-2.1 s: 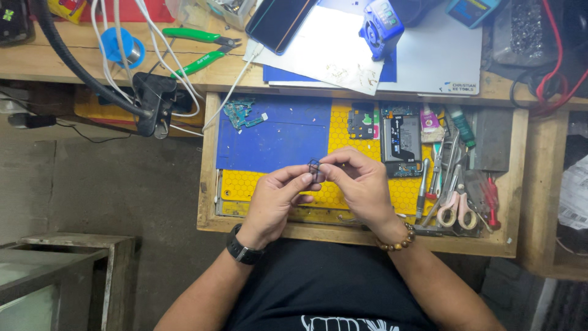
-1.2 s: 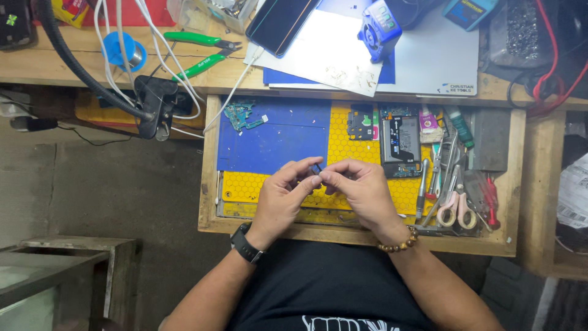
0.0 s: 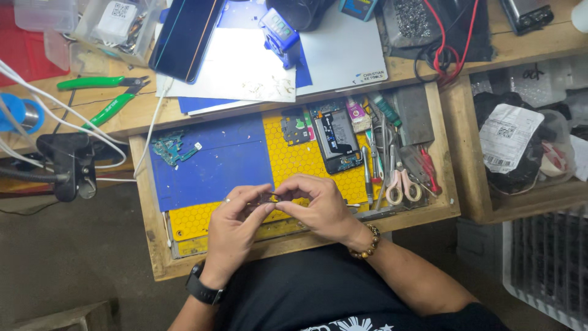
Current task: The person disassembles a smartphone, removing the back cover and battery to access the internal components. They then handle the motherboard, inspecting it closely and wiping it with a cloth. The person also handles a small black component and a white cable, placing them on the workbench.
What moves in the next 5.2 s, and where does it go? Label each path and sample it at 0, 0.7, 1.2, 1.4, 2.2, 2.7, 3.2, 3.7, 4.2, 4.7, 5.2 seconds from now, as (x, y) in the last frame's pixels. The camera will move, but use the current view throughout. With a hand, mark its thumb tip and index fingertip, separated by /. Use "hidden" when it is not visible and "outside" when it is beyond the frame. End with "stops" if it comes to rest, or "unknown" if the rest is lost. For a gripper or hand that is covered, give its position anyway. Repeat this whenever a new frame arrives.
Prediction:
small black component: (269, 197) (407, 111) hidden hidden hidden hidden hidden hidden hidden hidden hidden
opened smartphone with exposed battery and motherboard: (526, 13) (526, 13) (526, 13) (526, 13) (526, 13) (526, 13) (526, 13) outside outside (373, 123) (220, 176)
wooden drawer with blue and yellow mats and tools: (294, 177) (294, 177) (307, 162) (305, 164) (304, 165) stops
left hand: (270, 205)/(270, 187) (242, 243)/(235, 236) (247, 243)/(237, 226) (247, 245)/(238, 229) (239, 212)/(229, 200) (237, 205)/(227, 208) (236, 201)/(227, 208) (232, 205)/(221, 215) (232, 203)/(221, 211) (224, 210)/(211, 217) (219, 206)/(189, 177)
right hand: (279, 206)/(278, 193) (396, 117)/(406, 102) (370, 213)/(389, 211) (366, 209)/(386, 216) (359, 176)/(374, 173) (405, 107)/(416, 107) (559, 19)/(578, 16) (533, 6)/outside (554, 15)/outside (423, 176)/(454, 134) (271, 197)/(269, 148)

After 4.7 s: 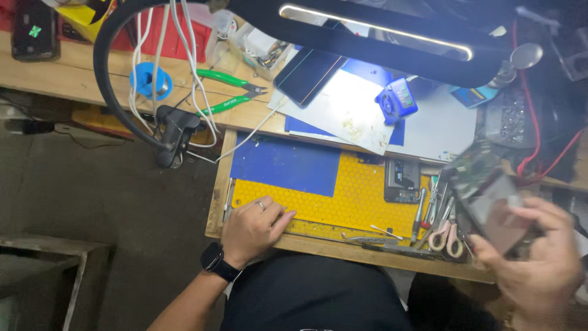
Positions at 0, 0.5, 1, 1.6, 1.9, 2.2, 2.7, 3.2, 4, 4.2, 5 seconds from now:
opened smartphone with exposed battery and motherboard: (488, 199) (325, 189) (321, 191) (322, 190) (324, 195) (323, 200) (324, 216) (328, 220) stops
black phone back cover: hidden hidden hidden hidden hidden (344, 188) (305, 177) stops
left hand: (291, 215)/(277, 218) (289, 211)/(275, 178) (300, 207)/(283, 174) (301, 205)/(285, 173) (302, 212)/(279, 171) (315, 218)/(308, 189) (323, 207)/(322, 189) (329, 209)/(327, 189) (320, 200)/(327, 191) (316, 198)/(326, 190) (316, 195)/(325, 192)
right hand: (478, 247)/(516, 221) (332, 218)/(349, 178) (331, 220)/(345, 180) (331, 221)/(347, 181) (332, 226)/(351, 184) (324, 232)/(351, 190) (339, 209)/(345, 181) (336, 200)/(340, 180) (341, 199)/(344, 170) (339, 198)/(340, 174) (341, 201)/(337, 181)

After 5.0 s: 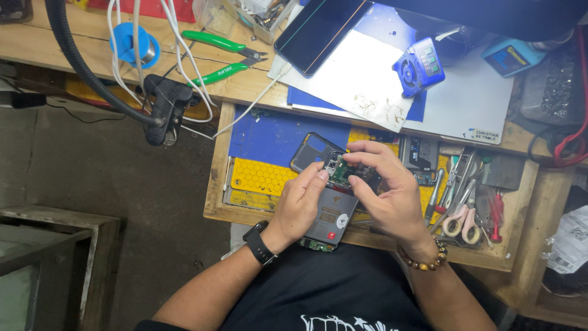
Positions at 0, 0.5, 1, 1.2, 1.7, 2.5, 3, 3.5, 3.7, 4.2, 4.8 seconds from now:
left hand: (324, 172)/(333, 168) (324, 174)/(334, 173) (319, 176)/(336, 174) (320, 177)/(336, 175) (320, 178)/(337, 174) (318, 179)/(338, 173) (314, 172)/(335, 171) (317, 173)/(333, 169) (319, 173)/(332, 169) (324, 176)/(333, 174) (318, 173)/(327, 157)
right hand: (351, 179)/(347, 157) (346, 198)/(355, 160) (359, 206)/(360, 195) (359, 209)/(359, 197) (360, 211)/(362, 198) (360, 211)/(375, 188) (365, 186)/(371, 175) (363, 178)/(371, 166) (362, 177)/(370, 165) (358, 179)/(370, 165) (355, 173)/(362, 160)

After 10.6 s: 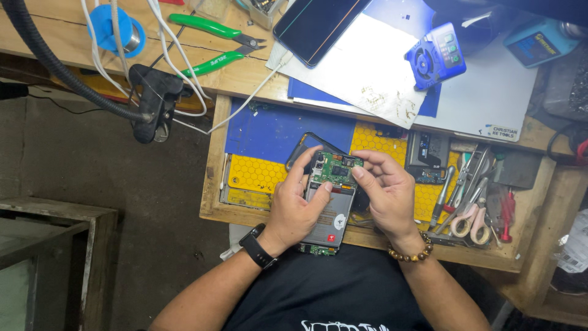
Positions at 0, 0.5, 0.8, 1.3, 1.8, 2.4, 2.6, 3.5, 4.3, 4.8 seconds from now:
opened smartphone with exposed battery and motherboard: (331, 203) (344, 200) (342, 202) (343, 195) (345, 195) (346, 195) (346, 195) (350, 196) stops
left hand: (330, 184)/(320, 145) (321, 191)/(348, 173) (332, 205)/(350, 172) (344, 214)/(342, 167) (350, 215)/(346, 169) (351, 218)/(346, 171) (352, 218)/(347, 171) (360, 225)/(354, 173) (355, 235)/(340, 164) (352, 240)/(346, 171)
right hand: (356, 171)/(355, 155) (380, 162)/(376, 145) (372, 166)/(376, 154) (354, 197)/(355, 152) (351, 197)/(353, 154) (352, 198)/(353, 154) (353, 198)/(354, 154) (367, 198)/(356, 156) (379, 202)/(360, 154) (364, 204)/(356, 157)

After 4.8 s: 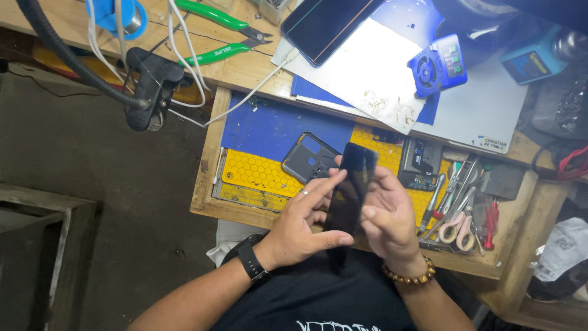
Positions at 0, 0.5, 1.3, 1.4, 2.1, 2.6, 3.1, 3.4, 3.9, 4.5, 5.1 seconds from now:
opened smartphone with exposed battery and motherboard: (349, 202) (339, 201) (349, 207) (349, 207) (346, 205) (347, 194) (332, 190) (330, 198) (328, 204) (329, 204) (318, 190)
left hand: (348, 243)/(344, 174) (338, 238)/(339, 174) (341, 223)/(344, 177) (342, 224)/(344, 176) (340, 222)/(340, 174) (358, 241)/(347, 170) (329, 173)/(333, 159) (324, 174)/(331, 162) (331, 161)/(336, 157) (337, 158)/(334, 158) (313, 138)/(310, 137)
right hand: (363, 208)/(356, 161) (339, 210)/(348, 161) (374, 204)/(346, 158) (375, 206)/(344, 159) (373, 200)/(342, 158) (360, 203)/(358, 157) (334, 208)/(357, 157) (353, 179)/(353, 158) (349, 177)/(343, 167) (350, 177)/(344, 166) (354, 179)/(332, 176)

